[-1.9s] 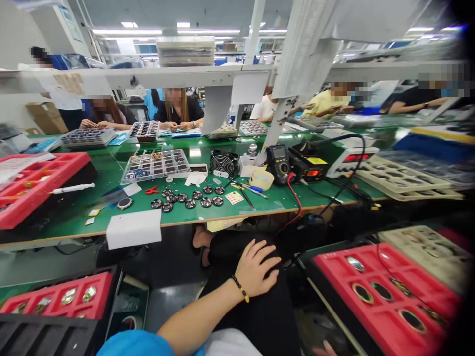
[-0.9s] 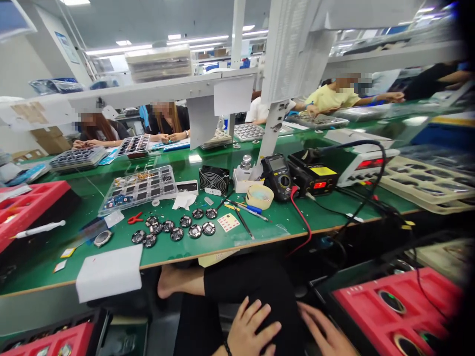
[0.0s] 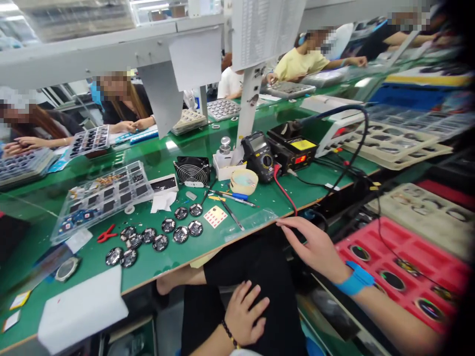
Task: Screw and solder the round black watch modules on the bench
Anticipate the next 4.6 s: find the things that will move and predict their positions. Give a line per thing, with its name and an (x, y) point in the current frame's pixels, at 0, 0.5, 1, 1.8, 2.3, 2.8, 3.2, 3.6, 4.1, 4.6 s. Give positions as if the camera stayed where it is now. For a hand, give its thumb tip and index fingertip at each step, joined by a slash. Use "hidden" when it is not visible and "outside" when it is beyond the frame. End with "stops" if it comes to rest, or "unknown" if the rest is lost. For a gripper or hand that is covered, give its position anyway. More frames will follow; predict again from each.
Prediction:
black tweezers: (232, 215) (232, 215) (232, 215) (232, 215) (195, 183) (187, 190) (187, 196) (188, 194) (189, 194) (190, 184)
left hand: (261, 320)/(267, 300) (252, 315)/(240, 286) (252, 311)/(246, 299) (163, 237)/(166, 228) (183, 216)/(181, 201) (189, 220)/(186, 207) stops
right hand: (285, 229)/(277, 223) (238, 203)/(226, 199) (234, 211)/(225, 206) (235, 207)/(222, 209) (192, 183)/(193, 182) (184, 187)/(189, 194) (180, 195)/(187, 198) (183, 198)/(187, 203) (184, 198)/(187, 202) (180, 192)/(188, 197)

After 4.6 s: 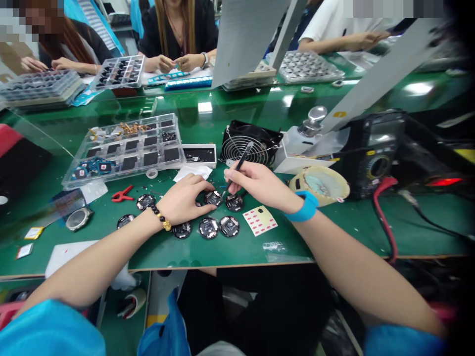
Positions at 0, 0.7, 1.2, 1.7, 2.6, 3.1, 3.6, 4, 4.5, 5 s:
black tweezers: (239, 165) (243, 174) (244, 171) (237, 174) (257, 181) (257, 177) (265, 177) stops
left hand: (215, 207)/(214, 192) (227, 224)/(235, 208) (231, 212)/(233, 209) (232, 213)/(229, 208) (233, 226)/(243, 212) (243, 268)/(257, 235) (237, 245)/(246, 228) (234, 241)/(244, 226) (233, 235)/(243, 225) (235, 256)/(252, 232)
right hand: (221, 173)/(226, 182) (232, 178)/(237, 187) (232, 180)/(239, 188) (227, 181)/(232, 190) (248, 185)/(262, 198) (251, 186)/(263, 198) (255, 182)/(269, 194) (252, 186)/(268, 198) (254, 179)/(271, 188) (250, 182)/(264, 194)

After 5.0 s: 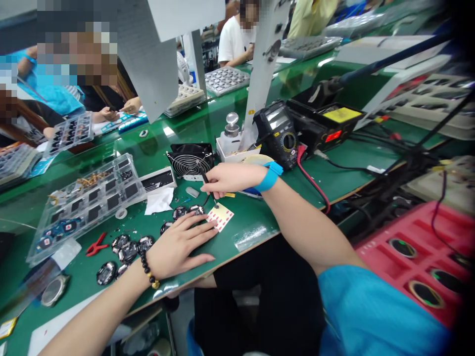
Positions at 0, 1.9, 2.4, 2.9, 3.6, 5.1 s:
black tweezers: (208, 185) hidden hidden (184, 189) (165, 199) (168, 205)
left hand: (212, 260)/(221, 232) outside unknown

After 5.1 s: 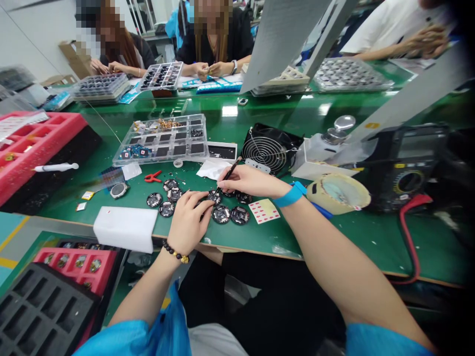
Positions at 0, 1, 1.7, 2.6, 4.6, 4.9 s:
left hand: (211, 206)/(216, 203) (211, 207)/(216, 204) (211, 206)/(216, 204) (211, 207)/(217, 204) (251, 214)/(252, 200) (197, 217)/(196, 208)

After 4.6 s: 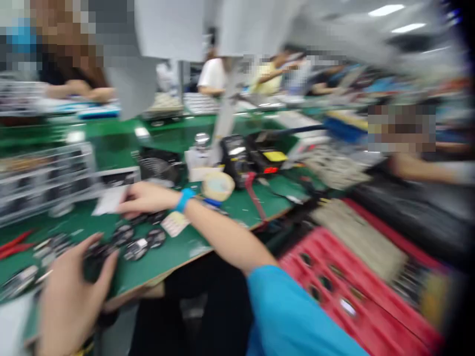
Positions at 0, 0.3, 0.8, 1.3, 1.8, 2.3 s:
black tweezers: hidden (118, 205) (114, 222) (114, 219) (113, 227) (116, 247)
left hand: (161, 233)/(158, 220) (103, 269)/(96, 260) (108, 260)/(99, 254) (109, 261)/(104, 257) (108, 260)/(96, 252) (108, 260)/(104, 249)
right hand: (115, 214)/(120, 221) (105, 221)/(110, 223) (103, 240)/(104, 244) (103, 238)/(106, 242) (104, 246)/(103, 249) (106, 260)/(100, 261)

